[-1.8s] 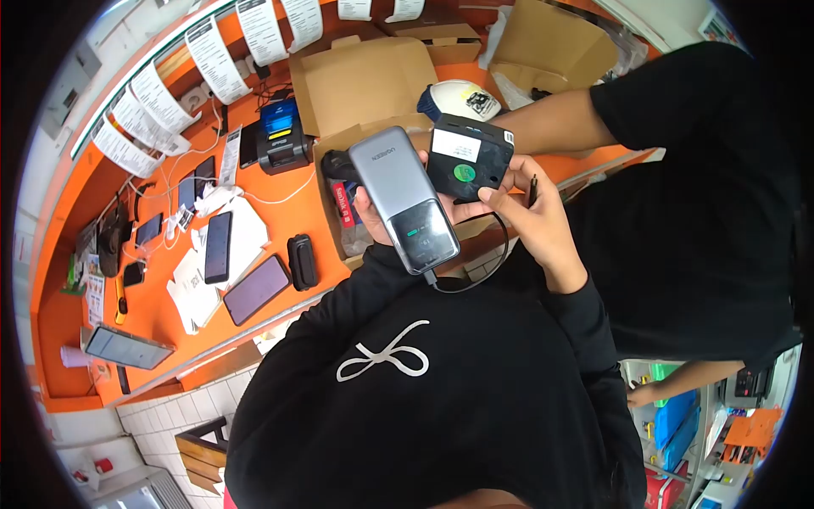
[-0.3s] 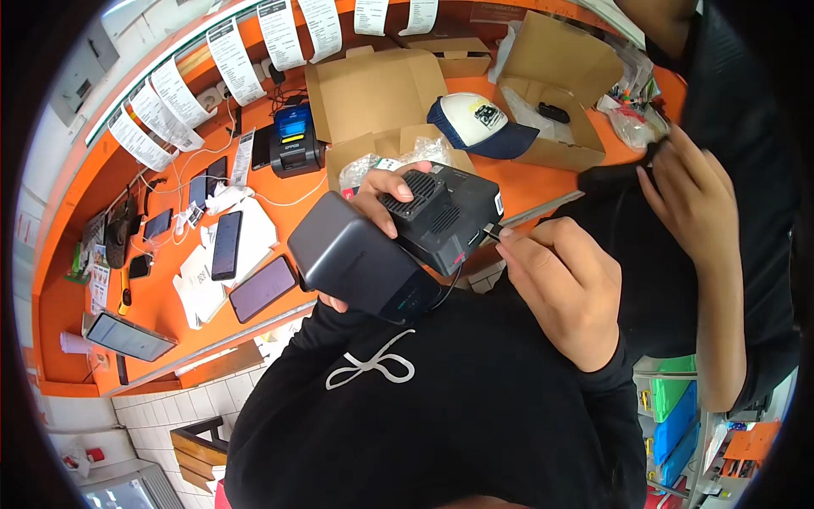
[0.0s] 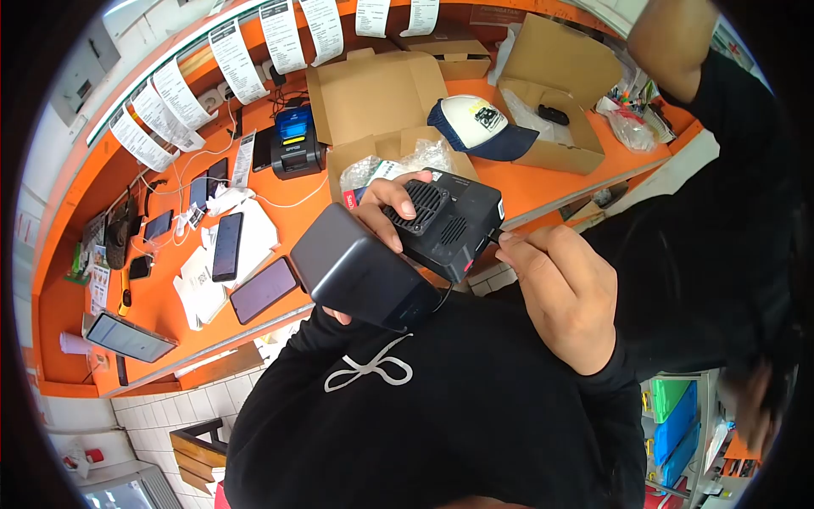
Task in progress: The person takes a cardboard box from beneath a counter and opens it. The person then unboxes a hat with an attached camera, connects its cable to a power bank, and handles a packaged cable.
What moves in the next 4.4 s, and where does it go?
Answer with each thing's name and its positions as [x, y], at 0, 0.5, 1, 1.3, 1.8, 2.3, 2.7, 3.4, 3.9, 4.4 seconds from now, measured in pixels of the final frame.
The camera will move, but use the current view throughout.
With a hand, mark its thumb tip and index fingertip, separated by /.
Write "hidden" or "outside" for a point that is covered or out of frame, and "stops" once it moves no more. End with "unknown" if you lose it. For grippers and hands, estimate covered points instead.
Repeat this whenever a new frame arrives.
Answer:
grey power bank: [362, 270] [381, 242] [364, 215] [339, 212] [318, 211] [276, 238] [252, 237] hidden hidden hidden
black box device with fan: [448, 223] [453, 203] [446, 204] [425, 205] [470, 169] [578, 137] [570, 130] [566, 124] stops
short black USB cable: [445, 296] [457, 267] [429, 276] [401, 277] [413, 215] [440, 57] [413, 52] [432, 68] [433, 63] [443, 65]
left hand: [340, 325]/[393, 252] [319, 264]/[390, 206] [313, 209]/[375, 161] [289, 212]/[350, 165] [280, 233]/[311, 165] [268, 294]/[200, 241] [277, 295]/[197, 260] unknown
right hand: [521, 266]/[518, 240] [522, 218]/[520, 204] [458, 243]/[472, 174] [429, 254]/[447, 181] [454, 206]/[492, 158] [544, 170]/[554, 146] [533, 167]/[548, 135] [526, 167]/[543, 130] [524, 163]/[542, 130] [533, 162]/[548, 132]

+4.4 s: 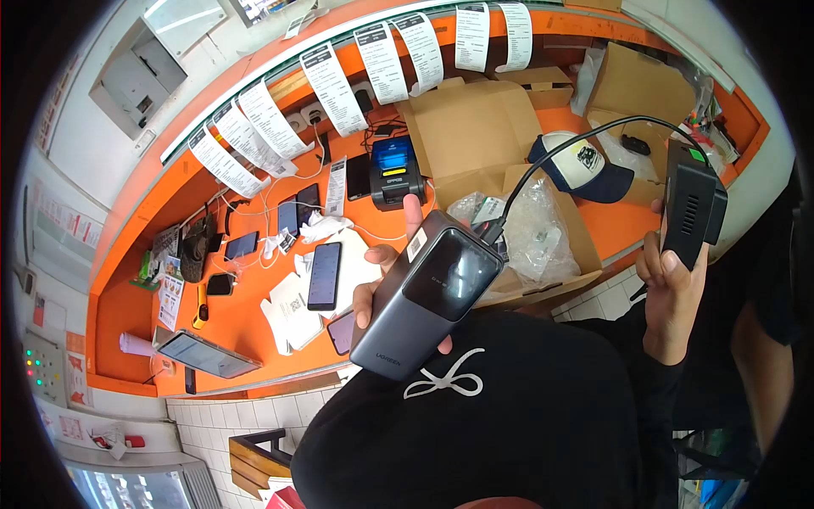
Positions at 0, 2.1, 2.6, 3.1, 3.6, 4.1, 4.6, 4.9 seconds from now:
grey power bank: hidden hidden [414, 284] [405, 248] [396, 264] [432, 256] [469, 255] [494, 258]
black box device with fan: [693, 206] [685, 208] [647, 220] [552, 241] [521, 263] stops
short black USB cable: [588, 132] [579, 135] [545, 148] [481, 219] [463, 243] [487, 243] [512, 230] [512, 213]
right hand: [669, 247]/[671, 207] [659, 251]/[659, 202] [623, 261]/[653, 210] [556, 273]/[577, 226] [537, 280]/[535, 241] [528, 253]/[521, 219] [514, 239]/[509, 238] [509, 212]/[504, 216]

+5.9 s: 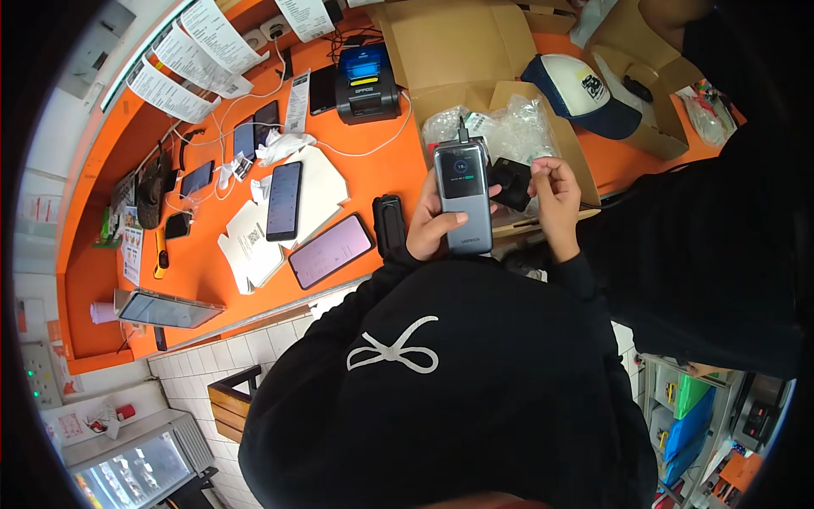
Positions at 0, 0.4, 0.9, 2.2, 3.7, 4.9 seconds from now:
grey power bank: [463, 199] [466, 196] [466, 194] [481, 199] [480, 192] [376, 245]
short black USB cable: [462, 125] [464, 125] [465, 123] [489, 132] [497, 128] [496, 135]
left hand: [466, 215]/[461, 155] [467, 214]/[463, 154] [468, 212]/[461, 154] [482, 221]/[481, 160] [476, 210]/[484, 162] [385, 261]/[362, 220]
right hand: [535, 167]/[533, 165] [533, 165]/[534, 165] [530, 165]/[530, 163] [493, 141]/[486, 146] [503, 130]/[498, 141] [523, 127]/[524, 126]

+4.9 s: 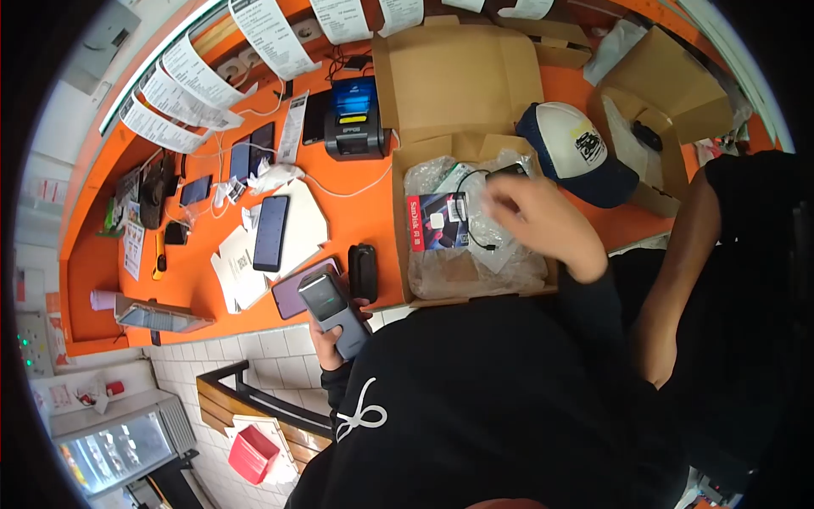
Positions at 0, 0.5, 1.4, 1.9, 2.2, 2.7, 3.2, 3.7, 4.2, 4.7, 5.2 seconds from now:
grey power bank: [334, 312] [335, 339] [329, 332] [354, 294] [392, 248] [476, 224] stops
white packaged cable: [455, 182] [452, 179] [474, 154] [517, 167] [559, 182] [612, 238] [564, 232] [383, 250] [328, 394] [297, 462] [314, 484]
left hand: [341, 327]/[328, 279] [341, 357]/[328, 315] [332, 348]/[317, 303] [353, 309]/[350, 262] [389, 268]/[388, 212] [458, 243]/[450, 211] [496, 255]/[506, 211] [382, 297]/[363, 267] [321, 404]/[305, 384] [307, 492]/[285, 464] [313, 494]/[299, 478]
right hand: [488, 211]/[493, 205] [465, 172]/[463, 165] [505, 155]/[509, 154] [566, 138]/[568, 133] [626, 138]/[619, 133] [647, 184]/[633, 163] [591, 147]/[565, 144] [425, 260]/[414, 233] [355, 385]/[346, 368] [330, 460]/[335, 458] [363, 500]/[355, 502]

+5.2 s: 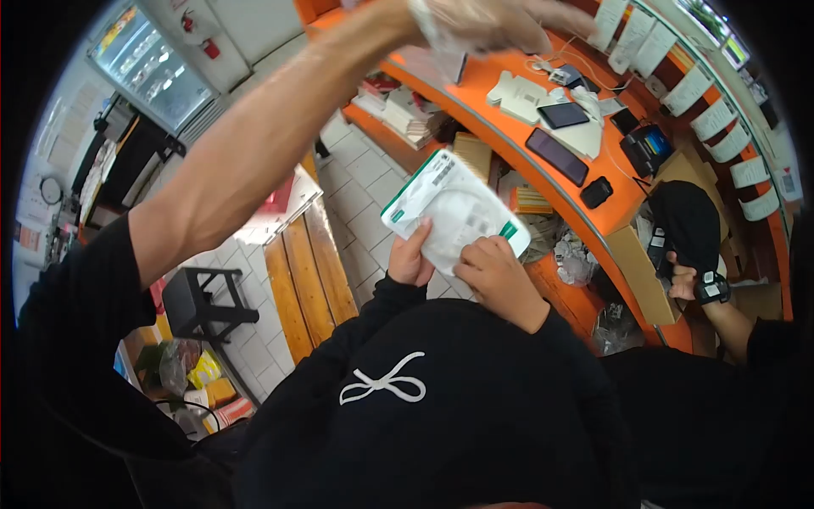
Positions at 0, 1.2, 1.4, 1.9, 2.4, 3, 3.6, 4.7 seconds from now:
white packaged cable: [454, 214] [502, 267] [616, 268] [683, 299] [740, 394] [730, 269] [696, 212] [683, 178]
left hand: [427, 220]/[431, 198] [482, 245]/[486, 242] [473, 232]/[482, 226] [429, 211]/[432, 204] [612, 226]/[616, 233] [704, 259]/[715, 244] [667, 190]/[681, 185] [653, 155]/[664, 151]
right hand: [466, 283]/[464, 273] [528, 274]/[533, 264] [637, 280]/[638, 278] [708, 327]/[706, 328] [749, 361]/[750, 355] [735, 309]/[748, 323] [718, 257]/[723, 262] [695, 227]/[691, 228]

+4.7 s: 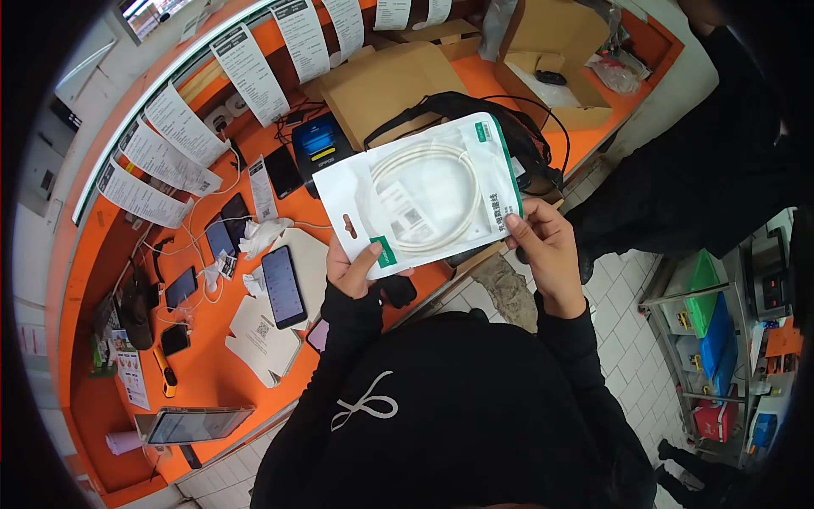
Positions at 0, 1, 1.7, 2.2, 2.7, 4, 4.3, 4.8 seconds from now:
grey power bank: [466, 196] [466, 196] [466, 196] [466, 196] [466, 196] [466, 196] [466, 196] [449, 198]
white packaged cable: [420, 195] [420, 212] [394, 302] [401, 266] [322, 269] [344, 340] [319, 329] [314, 303]
black cap with camera: [558, 216] [558, 216] [558, 216] [558, 216] [462, 159] [463, 120] [454, 127] [454, 127]
left hand: [375, 246]/[362, 204] [376, 261]/[358, 217] [347, 301]/[347, 280] [331, 267]/[332, 262] [287, 324]/[275, 308] [330, 396]/[311, 382] [296, 382]/[284, 366] [281, 349]/[271, 335]
right hand: [511, 215]/[506, 215] [499, 223]/[486, 206] [453, 310]/[459, 296] [457, 253]/[448, 244] [471, 140]/[478, 143] [473, 167]/[474, 163] [460, 182]/[468, 156] [464, 203]/[458, 170]

